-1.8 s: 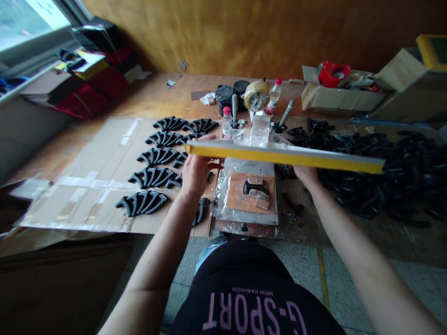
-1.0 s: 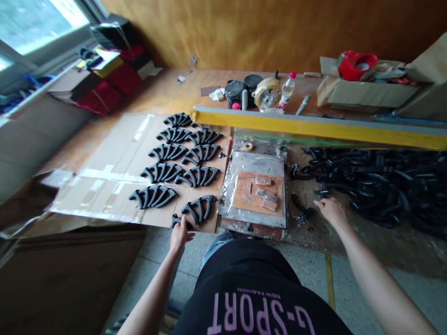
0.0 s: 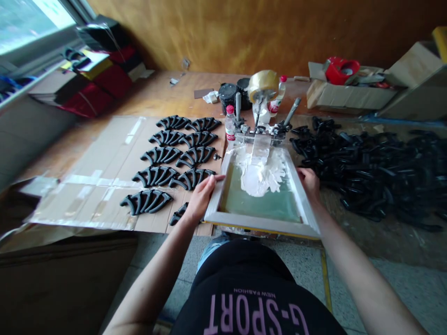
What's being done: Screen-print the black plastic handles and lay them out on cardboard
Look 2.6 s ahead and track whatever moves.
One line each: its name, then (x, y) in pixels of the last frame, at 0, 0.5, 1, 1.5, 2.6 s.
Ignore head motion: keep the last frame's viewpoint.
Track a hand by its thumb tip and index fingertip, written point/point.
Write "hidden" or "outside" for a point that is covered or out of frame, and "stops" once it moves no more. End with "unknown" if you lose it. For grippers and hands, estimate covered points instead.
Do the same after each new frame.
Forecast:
screen-printing frame with yellow edge: (260, 189) (253, 187) (254, 187) (286, 151) (265, 131)
small ink-covered squeegee: (261, 149) (257, 195) (257, 181) (263, 127) hidden
black plastic handle: hidden hidden hidden (259, 189) (174, 222)
left hand: (216, 176)/(224, 176) (224, 196)/(222, 188) (225, 196)/(222, 188) (202, 134)/(220, 135) (177, 218)/(179, 236)
right hand: (294, 169)/(289, 161) (264, 196)/(256, 198) (255, 187)/(249, 181) (278, 172)/(282, 174) (194, 231)/(193, 223)

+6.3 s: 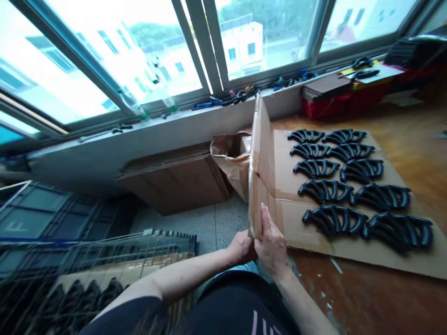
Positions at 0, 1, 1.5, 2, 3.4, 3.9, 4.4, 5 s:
large taped cardboard sheet: (300, 191) (341, 199) (367, 204) (364, 231) outside stops

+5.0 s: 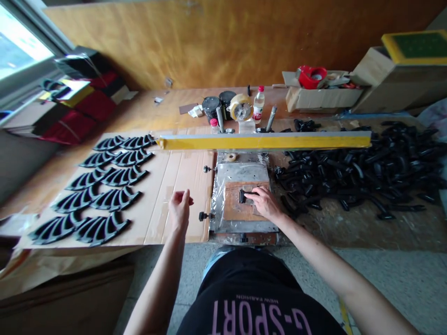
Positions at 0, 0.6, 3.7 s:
screen-printing frame with yellow edge: (260, 142) (252, 197) (249, 196)
black plastic handle: (248, 195) hidden (188, 211)
left hand: (189, 191)/(187, 196) (207, 187)/(213, 186) unknown
right hand: (253, 198)/(244, 197) (275, 182)/(273, 178) (269, 170)/(267, 159)

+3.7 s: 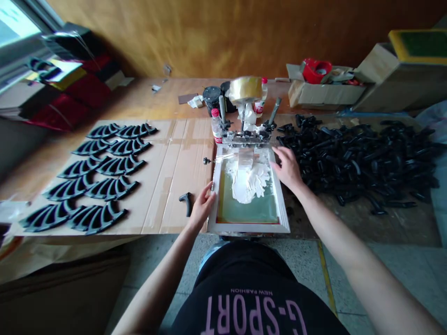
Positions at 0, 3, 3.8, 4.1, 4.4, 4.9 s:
screen-printing frame with yellow edge: (248, 189) (248, 189) (247, 189) (250, 187) (272, 124) (251, 136)
small ink-covered squeegee: (245, 158) (245, 158) (248, 196) (249, 146) stops
black plastic handle: hidden hidden hidden hidden (250, 187) (186, 199)
right hand: (269, 163)/(268, 152) (276, 162)/(273, 155) (251, 197)/(245, 197) (268, 139)/(268, 131) (262, 177)/(266, 177) (279, 187)/(274, 189)

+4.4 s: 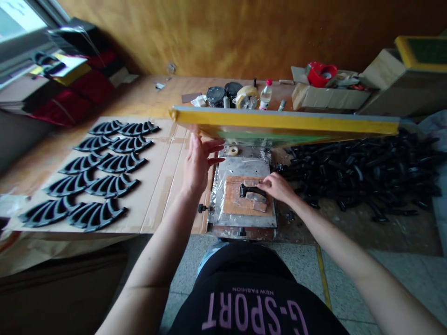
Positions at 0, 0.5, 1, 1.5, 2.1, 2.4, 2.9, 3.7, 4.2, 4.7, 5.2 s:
screen-printing frame with yellow edge: (276, 127) (254, 138) (254, 138) (254, 187) (247, 190) (247, 190) (260, 173) (277, 131) (277, 131) (255, 187) (246, 190)
small ink-covered squeegee: (252, 148) (252, 148) (252, 148) (252, 148) (252, 197) (249, 201) (253, 143) (253, 143) (253, 143) (253, 143) (249, 196)
black plastic handle: (253, 191) (187, 203) (175, 211) stops
black plastic handle: hidden hidden (252, 194) hidden hidden hidden hidden (162, 222) (163, 220) (166, 217) (166, 217)
black plastic handle: hidden hidden hidden hidden hidden hidden hidden (285, 173) (250, 191) hidden hidden
left hand: (195, 140)/(210, 137) (188, 205)/(193, 212) unknown
right hand: (264, 179)/(268, 180) (281, 190)/(275, 192) (255, 192)/(250, 187) (282, 169)/(277, 162) (258, 196)/(251, 199) (253, 200)/(247, 200) (287, 142)/(285, 141) (289, 180)/(282, 178) (254, 190)/(247, 188) (282, 173)/(274, 172) (256, 193)/(251, 195)

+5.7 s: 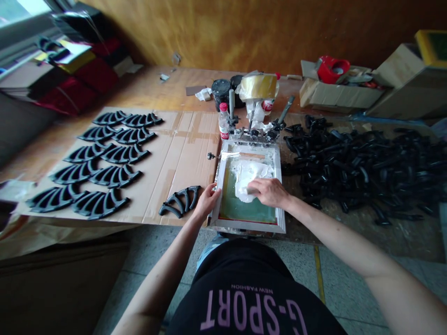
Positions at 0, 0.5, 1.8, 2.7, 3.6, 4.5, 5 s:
screen-printing frame with yellow edge: (249, 186) (280, 148) (272, 152) stops
small ink-covered squeegee: (251, 189) (260, 124) stops
black plastic handle: (196, 195) (196, 195) (196, 195) (185, 175) (184, 112) (185, 113) (181, 111)
black plastic handle: (187, 198) (187, 198) (187, 198) (169, 172) (174, 108) stops
black plastic handle: (179, 202) (179, 202) (179, 202) (161, 174) (169, 108) stops
black plastic handle: (170, 209) (170, 209) (170, 209) (152, 179) (163, 108) stops
black plastic handle: hidden (254, 189) (162, 216) (152, 191) (161, 114) (159, 114) (154, 113)
black plastic handle: hidden hidden (293, 174) (247, 185) hidden hidden hidden
left hand: (221, 190)/(219, 184) (196, 134)/(214, 137) (172, 210)/(171, 219) (192, 189)/(184, 185) (188, 124)/(184, 121) (183, 124)/(183, 118) (181, 122)/(178, 115)

